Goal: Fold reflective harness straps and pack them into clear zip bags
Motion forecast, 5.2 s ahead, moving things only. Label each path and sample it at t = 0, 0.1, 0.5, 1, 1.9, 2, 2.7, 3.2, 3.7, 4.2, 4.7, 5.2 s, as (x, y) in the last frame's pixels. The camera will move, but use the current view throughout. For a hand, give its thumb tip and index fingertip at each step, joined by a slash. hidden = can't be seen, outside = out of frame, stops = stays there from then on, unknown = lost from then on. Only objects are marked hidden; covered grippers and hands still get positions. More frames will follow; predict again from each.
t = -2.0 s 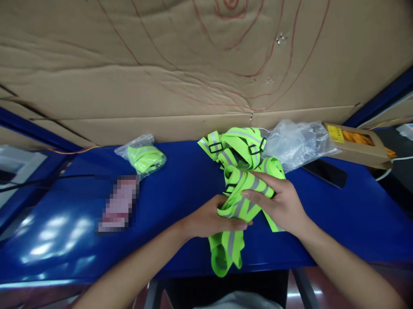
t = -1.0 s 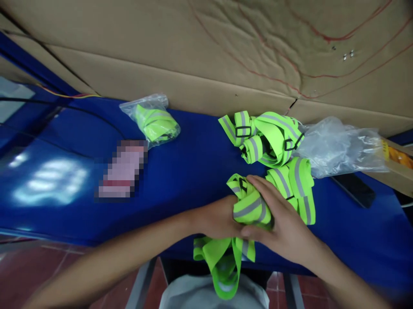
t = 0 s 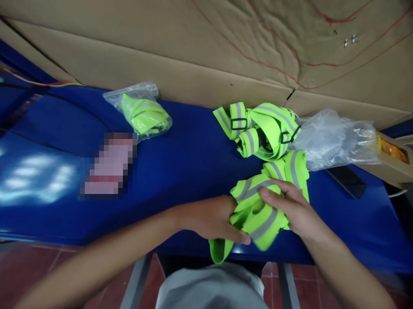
neon green reflective harness: (257, 213) (259, 214) (263, 214) (259, 198) (258, 203) (256, 207) (251, 206) (256, 197) (259, 180) (253, 180) (240, 181) (248, 188)
left hand: (252, 248)/(244, 242) (250, 247)/(245, 242) (256, 243)/(250, 228) (270, 241)/(270, 183) (265, 244)/(258, 244) (261, 247)/(256, 241) (262, 246)/(259, 234) (258, 231)/(254, 224) (261, 206)/(261, 181) (259, 202)/(259, 184) (251, 195)/(242, 177) (253, 194)/(253, 167)
right hand: (258, 190)/(251, 189) (260, 187)/(250, 188) (266, 179)/(250, 189) (253, 206)/(263, 181) (259, 193)/(265, 173) (259, 191)/(261, 173) (259, 210)/(247, 180) (252, 200)/(249, 188) (272, 179)/(250, 171) (268, 190)/(274, 165) (263, 186)/(263, 163) (321, 151)/(325, 143)

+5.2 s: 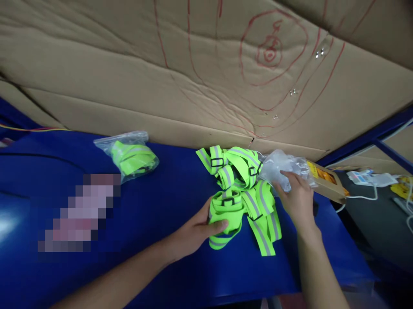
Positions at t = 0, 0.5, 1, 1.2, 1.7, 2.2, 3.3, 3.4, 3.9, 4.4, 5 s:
neon green reflective harness: (226, 217) (229, 230) (237, 233) (229, 223) (221, 221) (219, 209) (217, 209) (216, 208) (218, 202) (214, 209) (217, 202)
clear zip bag: (277, 169) (275, 169) (240, 169) (240, 175) (225, 177) (227, 171) (228, 171) (228, 175) (218, 171) (208, 178) (212, 195)
left hand: (230, 222)/(230, 197) (236, 240)/(232, 217) (236, 249)/(232, 216) (233, 234)/(223, 198) (229, 221)/(224, 203) (223, 209)/(217, 196) (217, 203)/(220, 191) (217, 202)/(218, 191) (216, 199)/(212, 193) (216, 203)/(218, 185) (230, 213)/(229, 226)
right hand: (277, 180)/(280, 174) (270, 184)/(269, 180) (256, 204)/(248, 194) (254, 204)/(245, 194) (242, 218)/(231, 209) (246, 212)/(236, 207) (241, 210)/(240, 215) (237, 214)/(237, 221) (224, 219)/(216, 211) (222, 224)/(217, 209) (224, 218)/(226, 221)

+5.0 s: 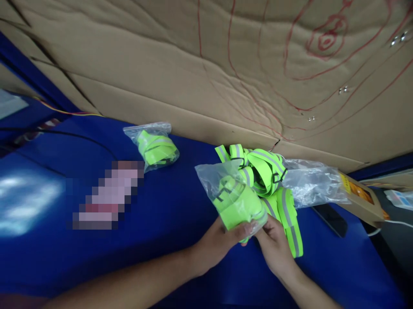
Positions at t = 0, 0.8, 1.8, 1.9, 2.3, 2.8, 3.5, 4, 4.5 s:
neon green reflective harness: (239, 206) (244, 190) (241, 264) (241, 249) (237, 244) (236, 238) (238, 247) (239, 255) (239, 269)
clear zip bag: (232, 197) (241, 195) (239, 257) (241, 243) (237, 239) (237, 231) (238, 239) (239, 247) (238, 262)
left hand: (256, 223)/(251, 235) (259, 226)/(253, 202) (262, 251)/(256, 210) (258, 229)/(258, 215) (250, 214)/(252, 215) (234, 190)/(244, 197) (238, 197)/(249, 208) (241, 204)/(251, 214) (247, 214)/(256, 226)
right hand: (245, 225)/(245, 228) (250, 219)/(244, 213) (260, 222)/(260, 230) (258, 219)/(256, 219) (267, 214)/(264, 215) (272, 208)/(271, 211) (268, 214)/(269, 219) (264, 219)/(266, 223) (260, 228)/(262, 231)

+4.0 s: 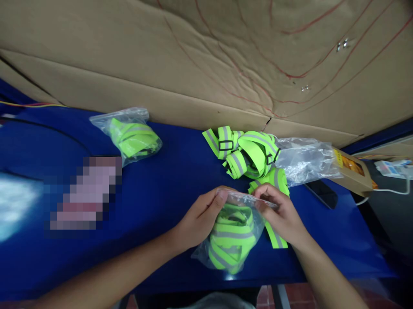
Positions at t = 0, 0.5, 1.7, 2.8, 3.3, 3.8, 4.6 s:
neon green reflective harness: (231, 238) (232, 250) (226, 263) (229, 183) (171, 141) (179, 149) (179, 149)
clear zip bag: (231, 230) (230, 244) (225, 257) (233, 181) (172, 133) (182, 145) (182, 145)
neon green reflective harness with black buckles: (228, 151) (228, 151) (228, 151) (228, 151) (228, 151) (234, 158) (218, 177)
left hand: (229, 190)/(241, 198) (236, 199)/(247, 209) (238, 207)/(241, 217) (228, 198)/(217, 162) (202, 155)/(201, 127) (230, 154)/(228, 139) (211, 189)/(210, 164)
right hand: (255, 202)/(257, 205) (251, 210)/(253, 213) (241, 215)/(247, 219) (290, 189)/(282, 182) (230, 223)/(224, 223) (223, 223)/(219, 223) (239, 196)/(239, 177)

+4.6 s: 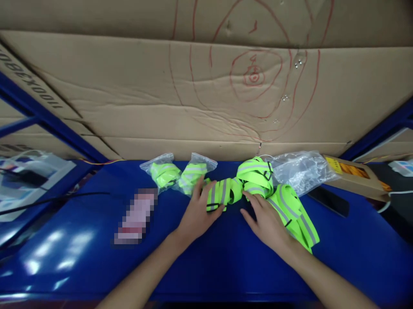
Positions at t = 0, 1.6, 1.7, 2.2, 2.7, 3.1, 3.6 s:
neon green reflective harness with black buckles: (225, 193) (227, 244) (229, 237) (228, 254) (228, 255) (228, 259) (226, 259)
right hand: (245, 209)/(242, 192) (238, 224)/(233, 207) (238, 222)/(234, 209) (234, 229)/(231, 209) (234, 237)/(230, 214) (234, 240)/(230, 212) (238, 230)/(228, 219)

